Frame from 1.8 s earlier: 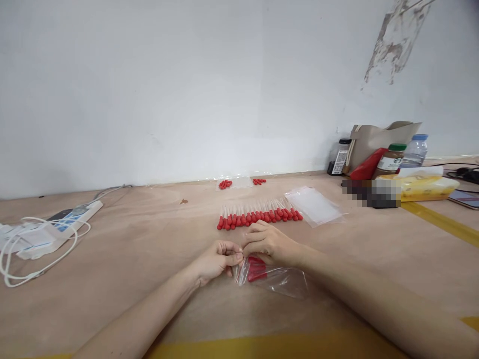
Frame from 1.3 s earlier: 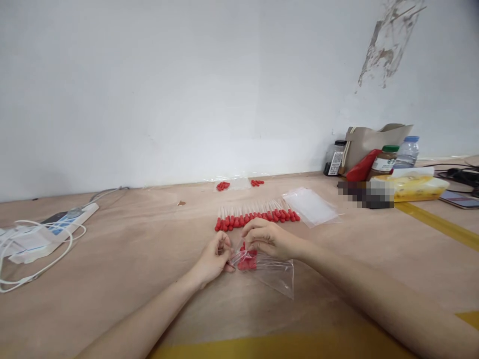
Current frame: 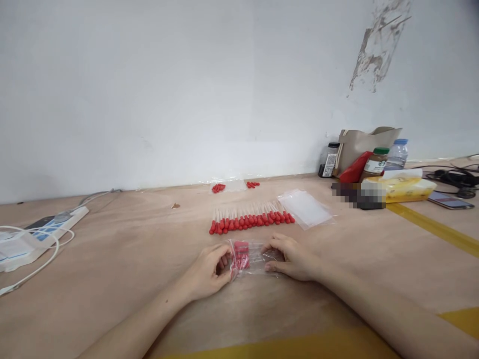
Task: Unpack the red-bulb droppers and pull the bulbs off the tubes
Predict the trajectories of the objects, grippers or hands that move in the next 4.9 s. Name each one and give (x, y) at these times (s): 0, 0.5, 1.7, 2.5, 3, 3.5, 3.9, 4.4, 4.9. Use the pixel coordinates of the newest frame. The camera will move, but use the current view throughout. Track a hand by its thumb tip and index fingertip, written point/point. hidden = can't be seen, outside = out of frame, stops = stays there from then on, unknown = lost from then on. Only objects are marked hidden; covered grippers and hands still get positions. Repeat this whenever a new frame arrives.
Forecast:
bunch of red-bulb droppers: (249, 262) (247, 261) (225, 265) (178, 229) (208, 223) stops
left hand: (235, 269)/(236, 266) (236, 268)/(242, 262) (224, 272)/(224, 265) (188, 234)/(177, 240) (216, 220)/(209, 226) (212, 222)/(205, 225) (215, 224)/(210, 223) (205, 225)/(201, 229) (236, 256)/(238, 250)
right hand: (268, 267)/(264, 255) (271, 268)/(261, 254) (270, 272)/(263, 256) (271, 271)/(263, 257) (271, 271)/(265, 258) (270, 272)/(264, 257) (270, 272)/(263, 258) (271, 273)/(263, 256) (270, 275)/(260, 245)

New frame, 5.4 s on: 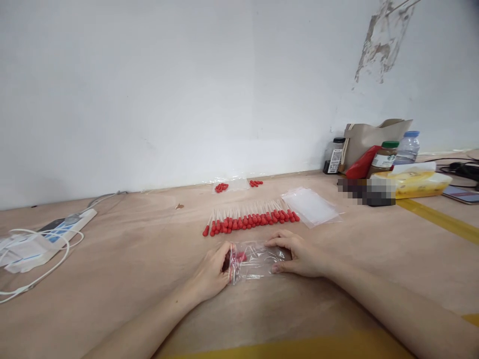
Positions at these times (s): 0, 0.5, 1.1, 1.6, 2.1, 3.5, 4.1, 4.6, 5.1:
clear zip bag: (257, 260) (253, 261) (252, 262) (251, 263) (252, 263) (296, 195) (301, 201) (305, 204) (305, 204)
pair of red-bulb droppers: (245, 257) (209, 238) (192, 205) (207, 222) (203, 227) stops
left hand: (239, 260)/(237, 261) (201, 240)/(201, 231) (187, 218)/(193, 213) (207, 229)/(215, 223) (213, 232)/(209, 214) (207, 222)/(206, 219) (208, 223)/(207, 220) (227, 225)/(228, 220) (222, 220)/(223, 213)
right hand: (275, 273)/(264, 247) (275, 274)/(264, 249) (274, 275)/(264, 249) (275, 275)/(265, 250) (275, 275)/(264, 250) (310, 192)/(309, 191) (296, 202)/(295, 206) (253, 266)/(243, 247) (253, 262)/(245, 242)

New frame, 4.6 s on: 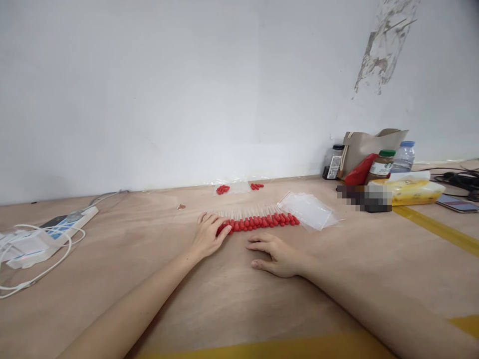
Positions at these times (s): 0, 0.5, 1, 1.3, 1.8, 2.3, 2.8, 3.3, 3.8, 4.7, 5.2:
red rubber bulb: hidden (224, 226) (240, 244) (240, 247) (241, 252) (223, 246) (213, 245) (220, 243) stops
clear dropper tube: hidden (226, 214) (257, 242) (257, 244) (258, 249) (267, 235) (266, 233) (261, 243) stops
red rubber bulb: hidden hidden hidden hidden hidden hidden hidden hidden (242, 222) (240, 243) (241, 254)
clear dropper tube: hidden hidden hidden hidden hidden hidden hidden hidden hidden (257, 243) (257, 254)
left hand: (229, 226)/(230, 222) (224, 221)/(225, 215) (235, 247)/(238, 240) (240, 253)/(244, 244) (244, 254)/(244, 254) (222, 247)/(228, 244) (213, 247)/(217, 242) (221, 247)/(219, 239) (250, 224)/(251, 219) (232, 247)/(238, 242) (240, 257)/(244, 253)
right hand: (254, 266)/(245, 248) (255, 263)/(247, 243) (256, 251)/(250, 238) (256, 248)/(253, 247) (256, 251)/(254, 252) (272, 237)/(267, 239) (268, 239)/(262, 242) (257, 263)/(255, 245) (255, 269)/(252, 247) (260, 245)/(257, 225) (258, 253)/(255, 254)

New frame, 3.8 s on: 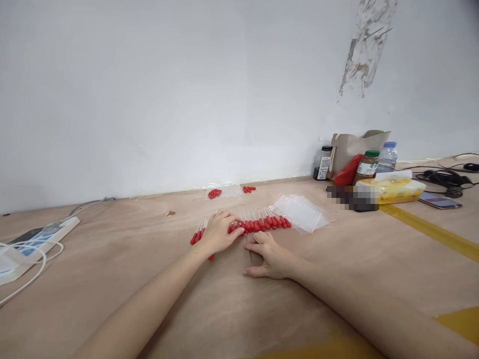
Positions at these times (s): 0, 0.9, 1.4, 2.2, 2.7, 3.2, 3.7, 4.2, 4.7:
red rubber bulb: (233, 227) (231, 251) (232, 263) (222, 265) (185, 249) (198, 256) (204, 255) (200, 254) (200, 254)
clear dropper tube: hidden (249, 250) (248, 261) (247, 263) (262, 243) (257, 248) (256, 253) stops
left hand: (242, 229)/(242, 224) (223, 255)/(229, 249) (231, 266)/(235, 261) (214, 266)/(220, 262) (191, 247)/(195, 237) (203, 257)/(210, 254) (206, 261)/(207, 245) (206, 239)/(203, 233) (198, 229)/(191, 219)
right hand: (247, 277)/(244, 253) (252, 252)/(248, 231) (249, 261)/(247, 261) (258, 259)/(258, 262) (266, 241)/(261, 244) (255, 263)/(255, 250) (251, 270)/(248, 246) (250, 270)/(246, 246) (252, 260)/(249, 243)

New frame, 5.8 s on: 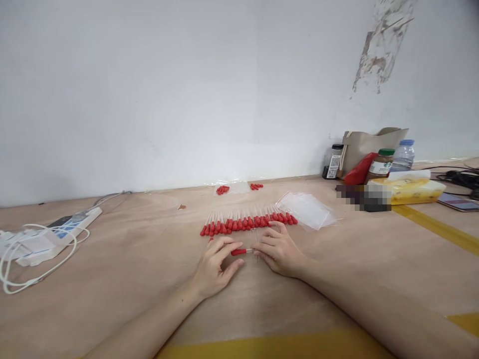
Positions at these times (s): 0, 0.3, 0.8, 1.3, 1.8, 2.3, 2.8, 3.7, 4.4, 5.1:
red rubber bulb: (239, 252) (239, 257) (218, 248) (207, 240) (214, 243) hidden hidden hidden (214, 243) (214, 243)
clear dropper tube: (255, 250) (256, 256) (263, 237) (265, 236) (259, 241) (261, 245) stops
red rubber bulb: hidden hidden hidden hidden hidden (241, 222) (244, 217) (240, 251) (236, 263) (198, 242)
clear dropper tube: hidden hidden hidden hidden hidden hidden (247, 208) (257, 250) (253, 259) (270, 237)
left hand: (239, 260)/(243, 246) (242, 260)/(241, 259) (218, 248)/(221, 245) (209, 242)/(208, 239) (215, 241)/(212, 237) (252, 226)/(249, 219) (248, 218)/(250, 214) (234, 257)/(239, 247) (231, 265)/(236, 267) (204, 243)/(201, 239)
right hand: (257, 251)/(252, 250) (257, 255)/(254, 256) (271, 238)/(266, 240) (271, 237)/(266, 239) (258, 258)/(257, 241) (259, 256)/(256, 235) (259, 252)/(257, 231) (259, 251)/(253, 248) (265, 252)/(262, 257) (275, 238)/(276, 244)

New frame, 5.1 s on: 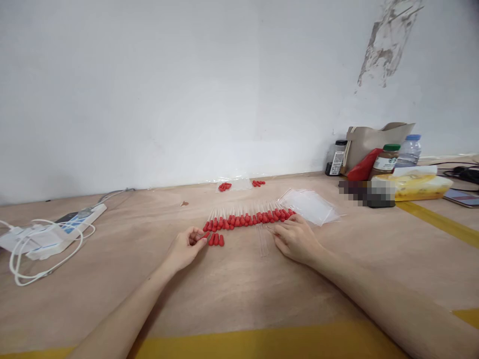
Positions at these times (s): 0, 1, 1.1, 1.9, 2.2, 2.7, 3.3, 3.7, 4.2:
clear dropper tube: (264, 242) (264, 242) (264, 242) (264, 242) (264, 242) (254, 243) stops
red rubber bulb: (201, 237) (234, 231) (234, 231) (221, 232) hidden hidden hidden hidden hidden
clear dropper tube: (272, 232) (258, 241) (257, 241) (257, 241) (257, 241) (252, 243) (241, 247) stops
red rubber bulb: hidden hidden hidden hidden (213, 226) (221, 225) (236, 236) (241, 245) (243, 258)
clear dropper tube: hidden hidden hidden hidden (217, 214) (224, 214) (252, 232) (259, 246) (259, 257)
left hand: (206, 238)/(204, 235) (217, 238)/(216, 231) (223, 238)/(224, 231) (222, 239)/(225, 240) (217, 229)/(221, 225) (230, 223)/(225, 224) (231, 239)/(233, 239) (242, 251)/(245, 242) (244, 261)/(245, 261)
right hand: (277, 233)/(278, 239) (263, 236)/(262, 233) (263, 236)/(262, 234) (261, 235)/(262, 235) (261, 235)/(261, 234) (260, 236)/(261, 232) (261, 238)/(262, 212) (257, 248)/(253, 245) (260, 256)/(258, 257)

